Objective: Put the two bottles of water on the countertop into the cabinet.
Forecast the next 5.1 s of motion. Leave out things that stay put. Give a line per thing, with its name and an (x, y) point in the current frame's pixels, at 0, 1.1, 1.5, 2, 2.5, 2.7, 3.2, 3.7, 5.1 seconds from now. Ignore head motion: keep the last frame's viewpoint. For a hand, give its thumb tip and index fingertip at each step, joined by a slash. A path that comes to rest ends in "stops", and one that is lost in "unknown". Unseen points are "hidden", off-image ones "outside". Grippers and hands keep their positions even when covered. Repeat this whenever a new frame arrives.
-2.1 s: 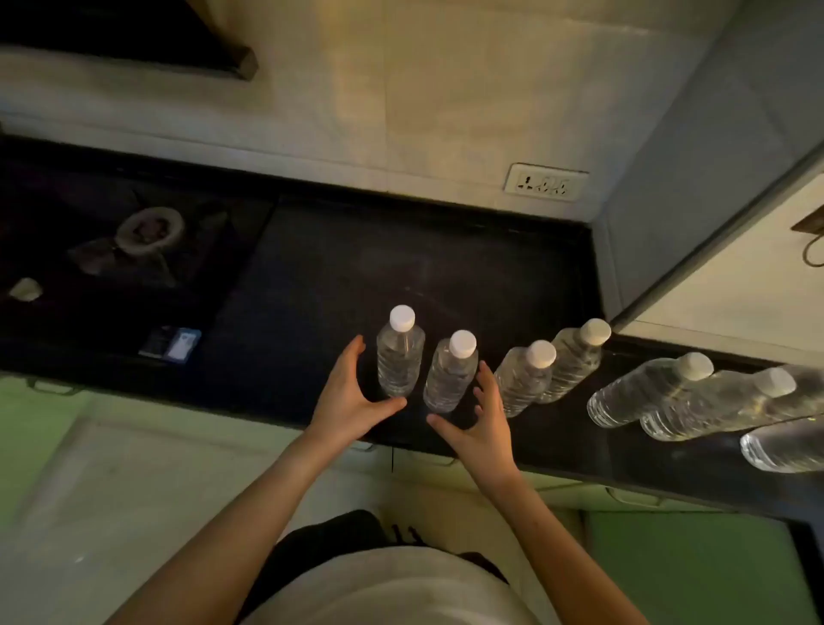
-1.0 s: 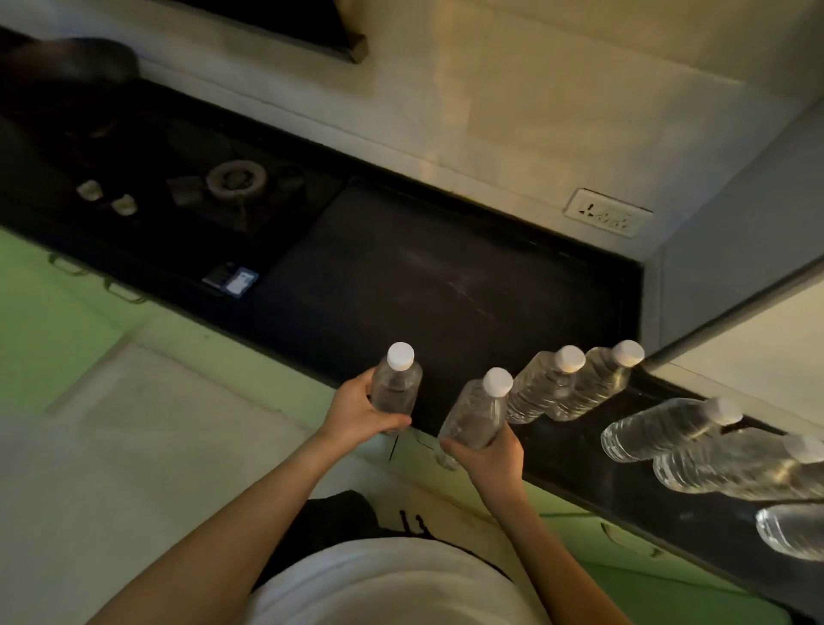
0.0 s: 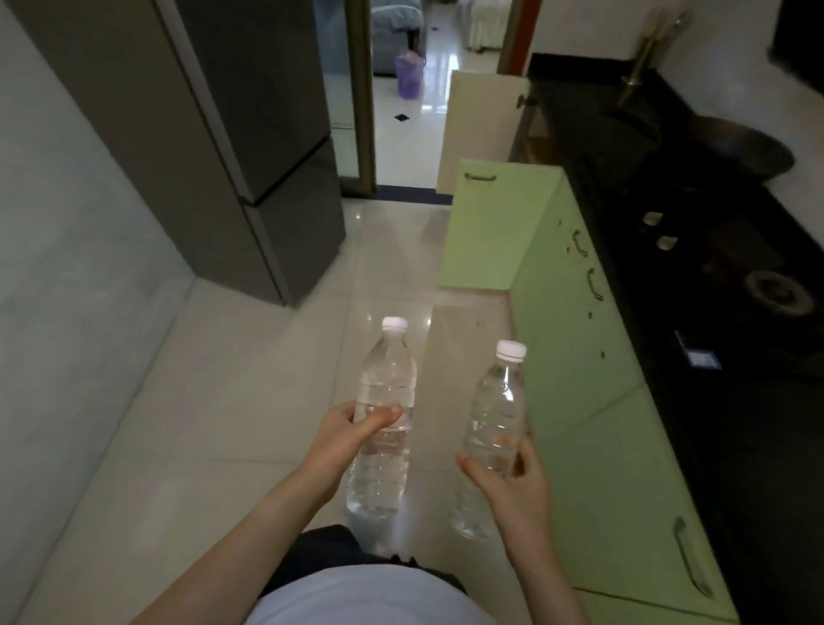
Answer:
clear water bottle with white cap: (384, 419) (310, 122) (331, 86) (374, 37) (432, 7) (450, 11) (483, 54) (490, 155) (505, 201)
clear water bottle with white cap: (492, 438) (390, 135) (393, 104) (422, 55) (473, 33) (485, 38) (500, 73) (497, 169) (508, 212)
left hand: (399, 409)/(399, 416) (320, 129)/(320, 156) (342, 102)/(339, 110) (384, 55)/(381, 64) (438, 30)/(436, 33) (455, 36)/(453, 38) (483, 79)/(479, 82) (492, 172)/(490, 175) (507, 213)/(508, 217)
right hand: (459, 464)/(481, 441) (379, 161)/(391, 153) (385, 128)/(395, 124) (413, 80)/(423, 76) (462, 55)/(474, 56) (473, 61)/(484, 63) (488, 92)/(497, 98) (487, 183)/(496, 186) (511, 221)/(509, 229)

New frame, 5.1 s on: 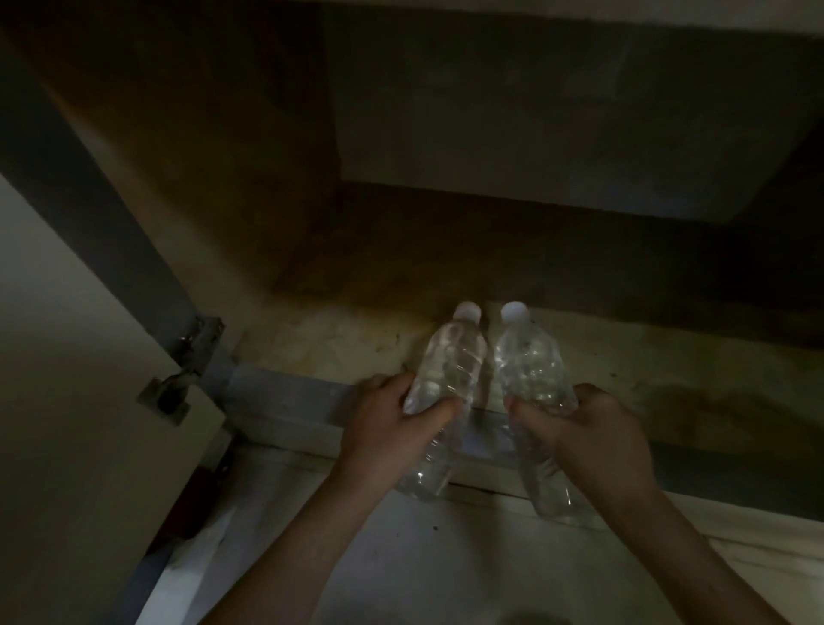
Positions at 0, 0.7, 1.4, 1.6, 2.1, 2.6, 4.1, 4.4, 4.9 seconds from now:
clear water bottle with white cap: (444, 393) (423, 407) (448, 351) (454, 336) (457, 332) (486, 284) hidden hidden hidden
clear water bottle with white cap: (537, 402) (516, 419) (507, 361) (508, 347) (512, 339) (544, 298) hidden hidden hidden
left hand: (461, 398)/(447, 398) (415, 474)/(404, 402) (445, 396)/(440, 344) (450, 385)/(441, 335) (456, 378)/(442, 333) outside/(476, 583) unknown
right hand: (512, 397)/(530, 420) (540, 493)/(542, 425) (505, 414)/(517, 358) (499, 401)/(517, 346) (498, 383)/(517, 341) (684, 619)/(655, 543) unknown

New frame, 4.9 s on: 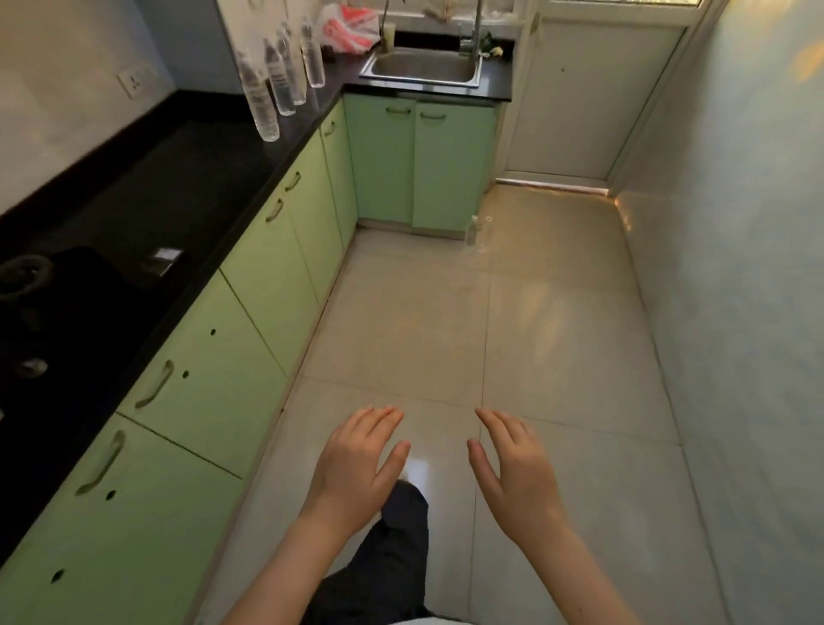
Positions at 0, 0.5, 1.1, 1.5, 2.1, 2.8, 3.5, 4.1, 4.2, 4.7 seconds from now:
clear water bottle with white cap: (259, 102) (259, 102) (259, 102) (259, 102) (259, 102) (259, 103) (275, 89) (320, 77) (340, 85) (467, 131)
clear water bottle with white cap: (261, 88) (261, 88) (261, 88) (261, 88) (261, 88) (256, 85) (270, 67) (294, 69) (309, 79) (420, 135)
left hand: (407, 438)/(401, 413) (393, 208)/(392, 208) (390, 95)/(382, 105) (358, 91)/(351, 107) (288, 66)/(281, 78) (278, 106)/(245, 108) (290, 91)/(275, 95) (319, 79)/(318, 84) (335, 87)/(338, 92) (454, 135)/(470, 139)
right hand: (473, 439)/(477, 415) (447, 220)/(453, 217) (420, 98)/(420, 103) (379, 89)/(378, 93) (305, 61)/(301, 63) (269, 97)/(251, 86) (282, 76)/(269, 72) (311, 77)/(294, 76) (325, 86)/(309, 86) (430, 139)/(419, 140)

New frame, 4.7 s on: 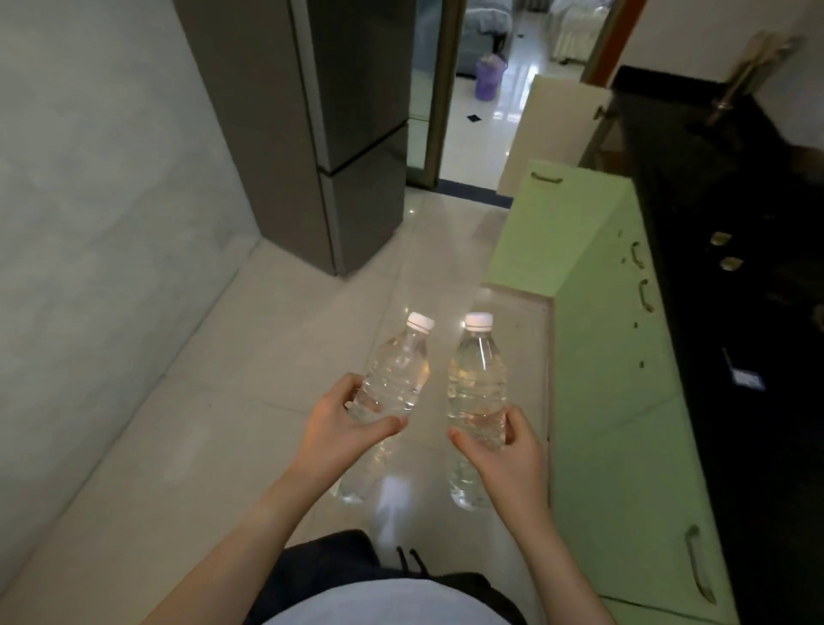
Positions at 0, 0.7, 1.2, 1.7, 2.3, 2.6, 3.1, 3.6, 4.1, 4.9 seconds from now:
clear water bottle with white cap: (385, 402) (365, 224) (395, 148) (426, 62) (503, 36) (537, 36) (579, 58) (584, 88) (556, 174) (567, 240)
clear water bottle with white cap: (476, 410) (434, 216) (456, 151) (473, 74) (539, 54) (570, 55) (599, 75) (598, 98) (563, 183) (563, 252)
left hand: (406, 421)/(378, 405) (380, 238)/(361, 228) (404, 159)/(390, 153) (431, 74)/(424, 69) (507, 46)/(502, 43) (539, 48)/(536, 42) (579, 67)/(580, 67) (580, 96)/(581, 98) (554, 181)/(554, 181) (569, 245)/(566, 244)
right hand: (452, 437)/(475, 416) (421, 236)/(435, 224) (445, 165)/(457, 157) (460, 86)/(473, 83) (526, 61)/(539, 63) (557, 59)/(570, 63) (588, 79)/(596, 86) (584, 102)/(595, 106) (554, 185)/(562, 189) (559, 254)/(563, 257)

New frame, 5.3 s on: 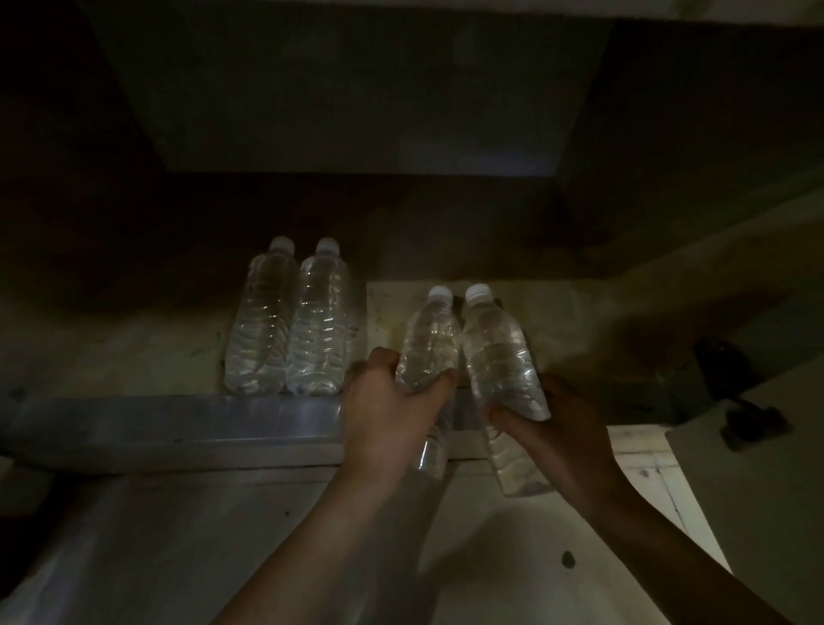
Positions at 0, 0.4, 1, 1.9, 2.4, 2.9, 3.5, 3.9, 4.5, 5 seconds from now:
clear water bottle with white cap: (429, 376) (436, 390) (391, 354) (359, 337) (355, 319) (360, 314) (361, 299) stops
clear water bottle with white cap: (505, 387) (498, 394) (447, 353) (417, 336) (411, 319) (413, 312) (420, 299) stops
left hand: (454, 370)/(420, 364) (446, 434)/(426, 380) (407, 390)/(391, 359) (374, 404)/(349, 325) (370, 378)/(345, 313) (368, 372)/(344, 308) (359, 481)/(350, 445) unknown
right hand: (483, 406)/(499, 396) (497, 422)/(506, 383) (441, 377)/(446, 338) (412, 377)/(425, 328) (407, 359)/(420, 312) (409, 342)/(417, 304) (436, 464)/(449, 411) unknown

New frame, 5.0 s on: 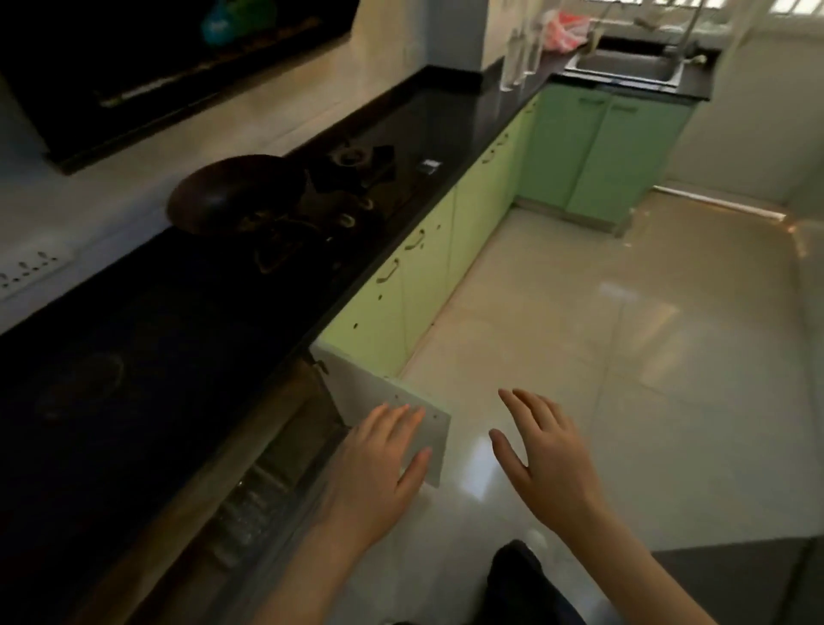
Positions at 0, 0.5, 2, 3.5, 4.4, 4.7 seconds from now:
clear water bottle with white cap: hidden (510, 62) (510, 62) (510, 62) (519, 55) (538, 58)
clear water bottle with white cap: hidden (519, 57) (519, 57) (519, 57) (520, 45) (532, 45)
left hand: (427, 445)/(420, 404) (656, 339)/(639, 322) (599, 72)/(586, 77) (520, 61)/(497, 57) (526, 55)/(518, 56) (542, 58)/(537, 59)
right hand: (496, 429)/(505, 396) (705, 342)/(704, 329) (619, 75)/(614, 77) (529, 57)/(526, 50) (528, 52)/(518, 49) (541, 54)/(532, 48)

